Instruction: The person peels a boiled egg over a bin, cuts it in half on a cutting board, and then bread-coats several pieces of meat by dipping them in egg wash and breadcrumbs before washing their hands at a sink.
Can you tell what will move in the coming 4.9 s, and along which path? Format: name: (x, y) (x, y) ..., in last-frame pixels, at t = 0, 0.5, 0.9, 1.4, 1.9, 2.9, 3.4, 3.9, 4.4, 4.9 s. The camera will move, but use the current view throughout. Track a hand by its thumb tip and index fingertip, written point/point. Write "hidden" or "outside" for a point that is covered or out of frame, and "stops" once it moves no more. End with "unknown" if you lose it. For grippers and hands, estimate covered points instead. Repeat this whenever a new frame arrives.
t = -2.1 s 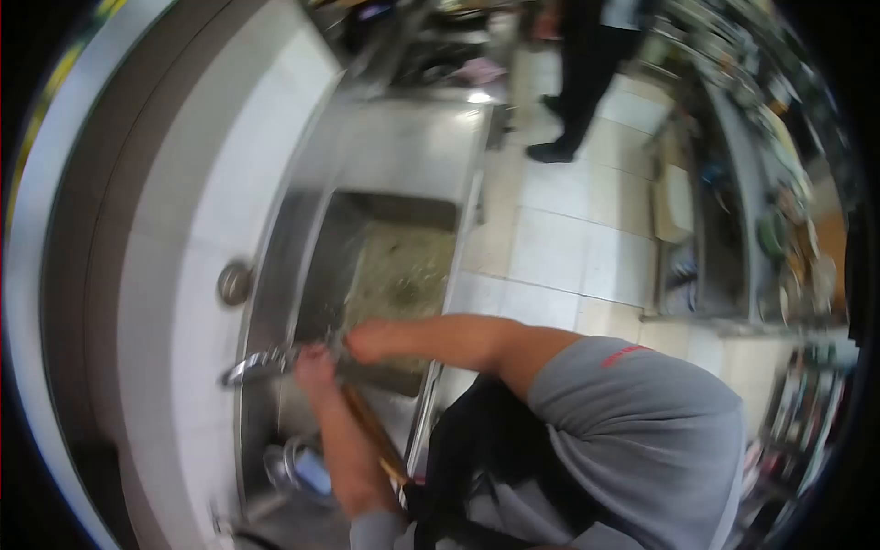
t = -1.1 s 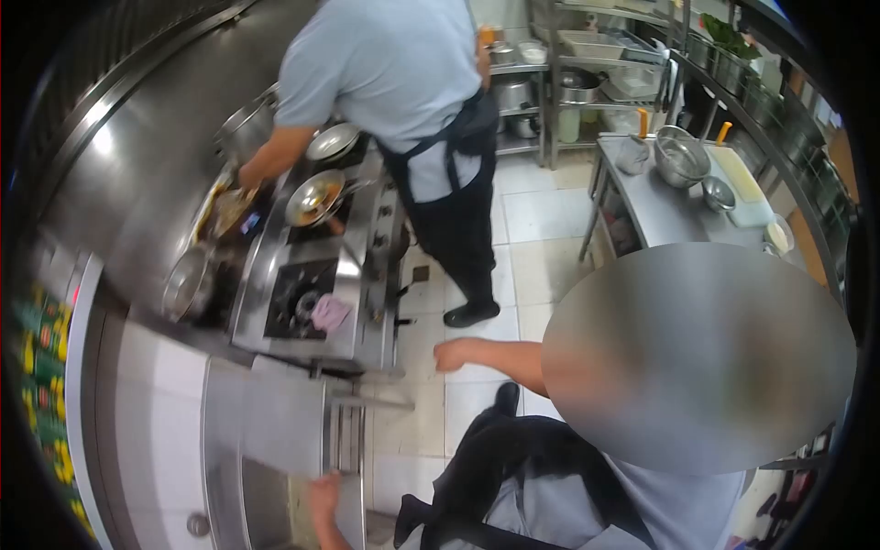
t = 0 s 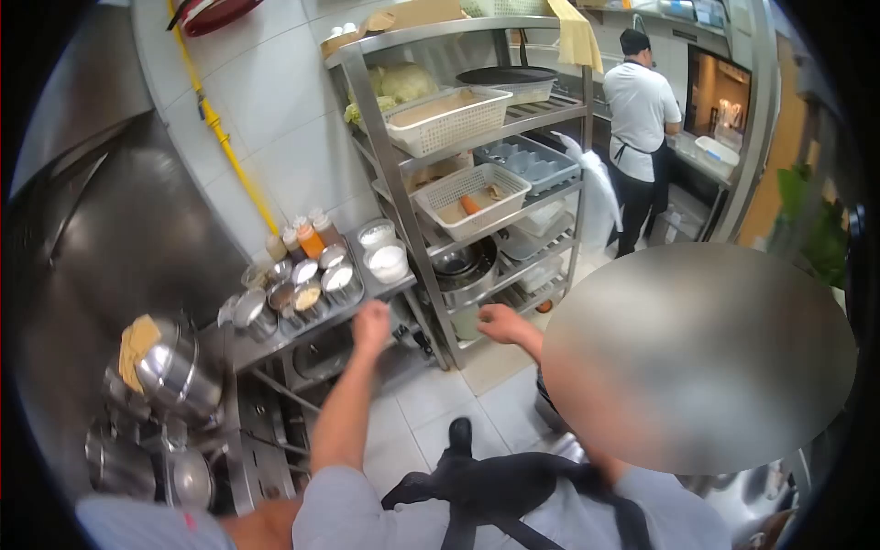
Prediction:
boiled egg: hidden hidden hidden hidden hidden (589, 248) (659, 252) (669, 258) (673, 247) (672, 245)
metal spoon: hidden hidden hidden hidden hidden (524, 162) (644, 243) (633, 259) (658, 262) (661, 256)
left hand: (383, 308)/(384, 312) (325, 31)/(321, 24) (305, 59)/(305, 54) (275, 132)/(262, 133) (298, 220)/(277, 219) (589, 251)/(580, 251) (661, 260)/(652, 249) (675, 260)/(666, 264) (679, 247)/(670, 253) (678, 243)/(667, 252)
right hand: (475, 328)/(478, 318) (524, 370)/(527, 377) (539, 337)/(540, 343) (525, 151)/(523, 149) (507, 157)/(506, 157) (524, 163)/(525, 166) (647, 246)/(646, 245) (630, 267)/(637, 266) (658, 259)/(653, 263) (660, 252)/(661, 259)

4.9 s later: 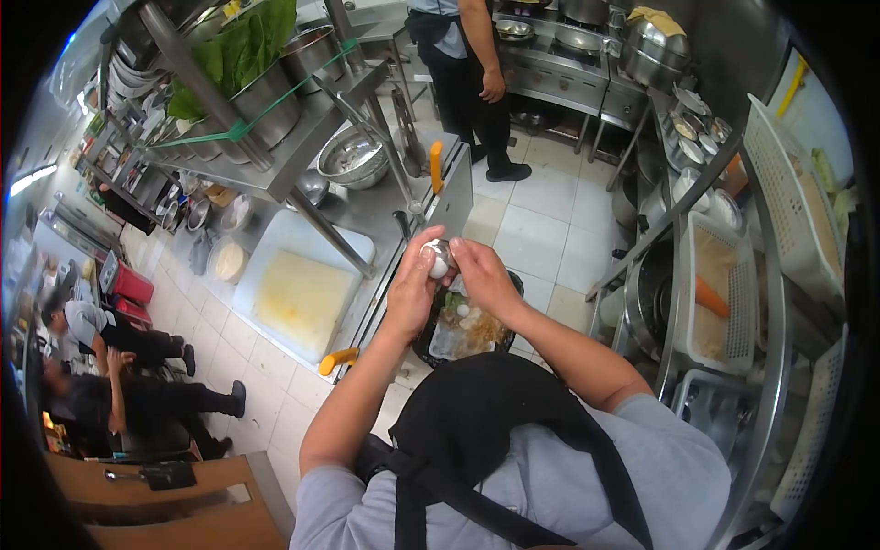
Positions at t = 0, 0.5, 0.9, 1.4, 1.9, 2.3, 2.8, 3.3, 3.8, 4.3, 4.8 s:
boiled egg: (435, 258) (443, 276) (439, 271) (437, 266) (446, 259) (446, 266) (435, 259) (444, 259) (441, 254) (439, 255) (433, 258)
metal spoon: (450, 256) (462, 267) (458, 265) (456, 259) (461, 256) (466, 254) (458, 252) (458, 250) (476, 249) (468, 250) (448, 246)
left hand: (425, 247)/(442, 231) (431, 256)/(455, 252) (446, 270)/(447, 258) (435, 269)/(435, 250) (454, 271)/(449, 251) (448, 276)/(441, 244) (438, 269)/(436, 245) (456, 272)/(450, 255) (453, 270)/(444, 260) (433, 255)/(441, 248) (435, 274)/(426, 246)
right hand: (454, 240)/(449, 267) (461, 252)/(468, 268) (459, 248)/(455, 268) (458, 242)/(452, 259) (459, 239)/(453, 260) (461, 230)/(474, 259) (464, 235)/(470, 257) (462, 228)/(463, 256) (464, 232)/(468, 253) (450, 228)/(460, 251) (433, 226)/(449, 254)

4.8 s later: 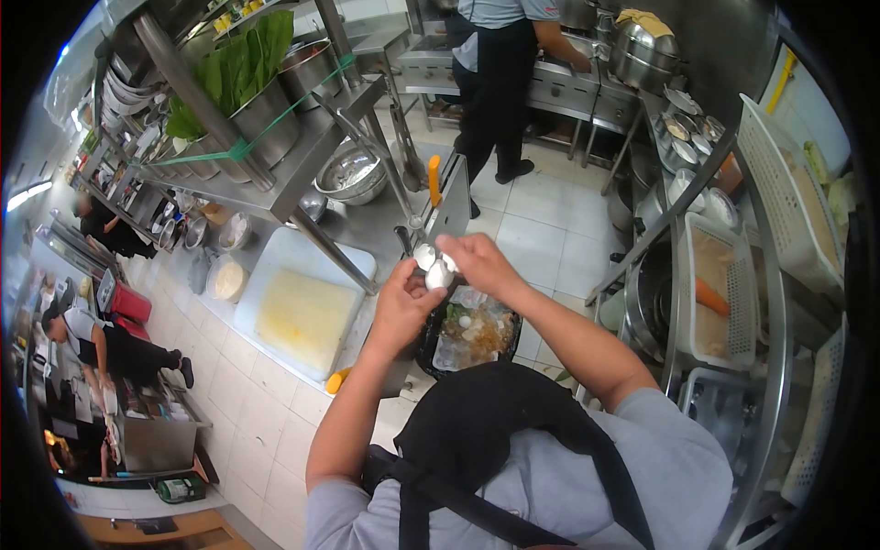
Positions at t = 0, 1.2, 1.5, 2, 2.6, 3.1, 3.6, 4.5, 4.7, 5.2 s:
boiled egg: (439, 274) (441, 276) (438, 280) (418, 296) (392, 313) (412, 307) (445, 298) (479, 337) (480, 346) (370, 364)
metal spoon: (454, 261) (467, 270) (471, 272) (444, 275) (487, 296) (445, 306) (481, 283) (665, 303) hidden hidden
left hand: (442, 289)/(431, 262) (449, 287)/(442, 257) (444, 288)/(441, 264) (420, 306)/(424, 282) (391, 326)/(403, 298) (410, 322)/(424, 292) (445, 289)/(453, 285) (488, 321)/(484, 323) (496, 328)/(494, 331) (469, 353)/(475, 339)
right hand: (439, 242)/(454, 269) (439, 247)/(450, 268) (438, 259)/(453, 278) (418, 283)/(438, 290) (444, 298)/(460, 302) (438, 288)/(440, 307) (449, 293)/(468, 298) (669, 308)/(669, 316) (758, 376)/(762, 381) (741, 323)/(750, 320)

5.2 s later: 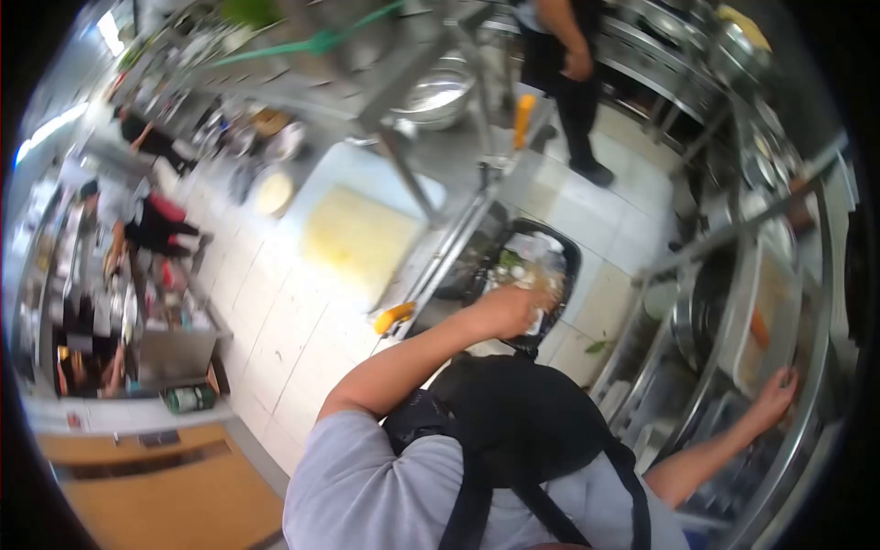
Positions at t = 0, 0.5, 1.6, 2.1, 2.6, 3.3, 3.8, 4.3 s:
boiled egg: (428, 308) (319, 302) (319, 231) (316, 230) (316, 227) hidden hidden hidden
orange-handled knife: (395, 316) (381, 317) (352, 255) (321, 254) (323, 247) (371, 208) (346, 207) (346, 207)
left hand: (536, 317)/(544, 303) (327, 311)/(339, 299) (320, 242)/(314, 228) (316, 240)/(311, 227) (313, 241)/(308, 226) (241, 193)/(236, 182) (243, 176)/(240, 168) (234, 185)/(235, 174)
right hand: (780, 368)/(787, 368) (390, 302)/(411, 294) (369, 303)/(378, 287) (329, 304)/(335, 291) (329, 294)/(338, 281) (377, 246)/(390, 227) (272, 222)/(277, 223) (290, 180)/(297, 182)

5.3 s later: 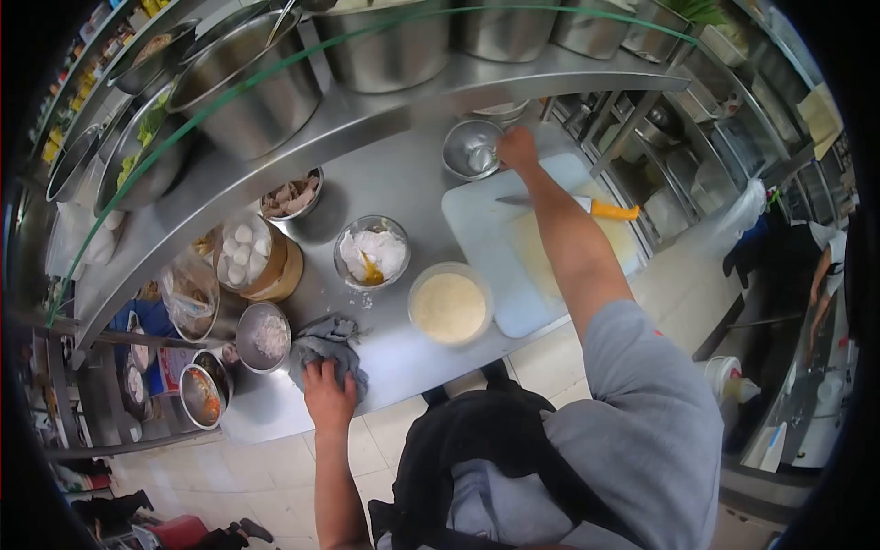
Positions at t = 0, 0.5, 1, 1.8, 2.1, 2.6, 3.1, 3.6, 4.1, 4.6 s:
grey cloth: (327, 353) (319, 393) (682, 198) (663, 259) (357, 353) (333, 390) stops
small empty steel bowl: (473, 148) (405, 225) (632, 206) (643, 186) (465, 177) (406, 187) stops
steel bowl of meat and egg wash: (373, 252) (373, 252) (373, 252) (373, 252) (373, 252) (366, 277) (368, 318) stops
plastic tub of breadcrumbs: (450, 305) (450, 305) (450, 305) (450, 305) (450, 305) (450, 305) (432, 286) (433, 284) (441, 280) (441, 280)
coated meat pieces: (374, 253) (374, 253) (374, 253) (374, 253) (374, 253) (369, 277) (372, 316) stops
left hand: (348, 377)/(333, 361) (284, 411)/(264, 394) (627, 192)/(648, 171) (532, 318)/(537, 283) (335, 371)/(313, 359) (351, 300)/(341, 291) (356, 327)/(347, 313) (351, 324)/(346, 310) (385, 325)/(355, 285) (375, 324)/(362, 285)
right hand: (501, 139)/(505, 142) (440, 204)/(441, 210) (649, 190)/(650, 202) (658, 168)/(659, 170) (495, 159)/(497, 156) (452, 235)/(458, 234) (464, 267)/(459, 261) (467, 269)/(466, 260) (396, 354)/(396, 355) (384, 325)/(380, 318)

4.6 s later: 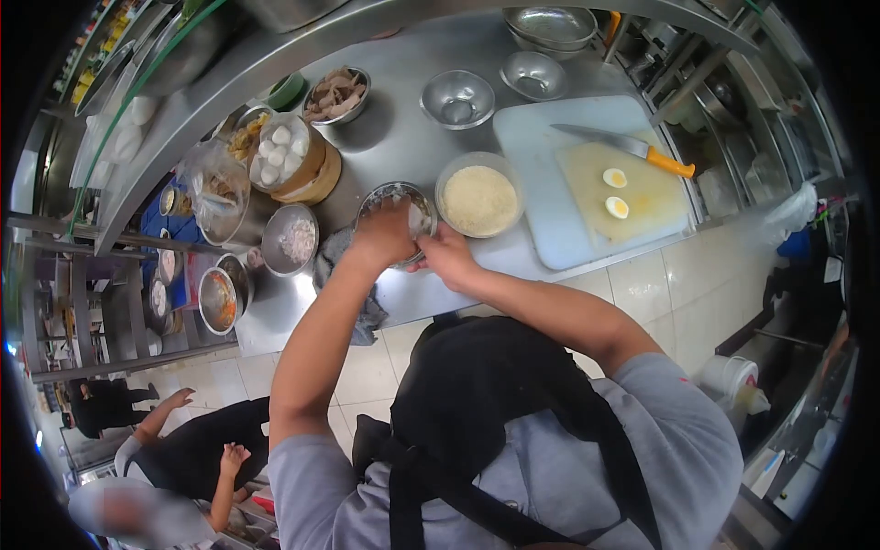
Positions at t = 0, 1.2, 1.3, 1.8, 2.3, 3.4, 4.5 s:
left hand: (409, 233)/(400, 191) (410, 228)/(417, 195) (404, 223)/(409, 191) (403, 234)/(407, 201) (405, 228)/(399, 199) (410, 231)/(417, 208) (380, 212)/(372, 198)

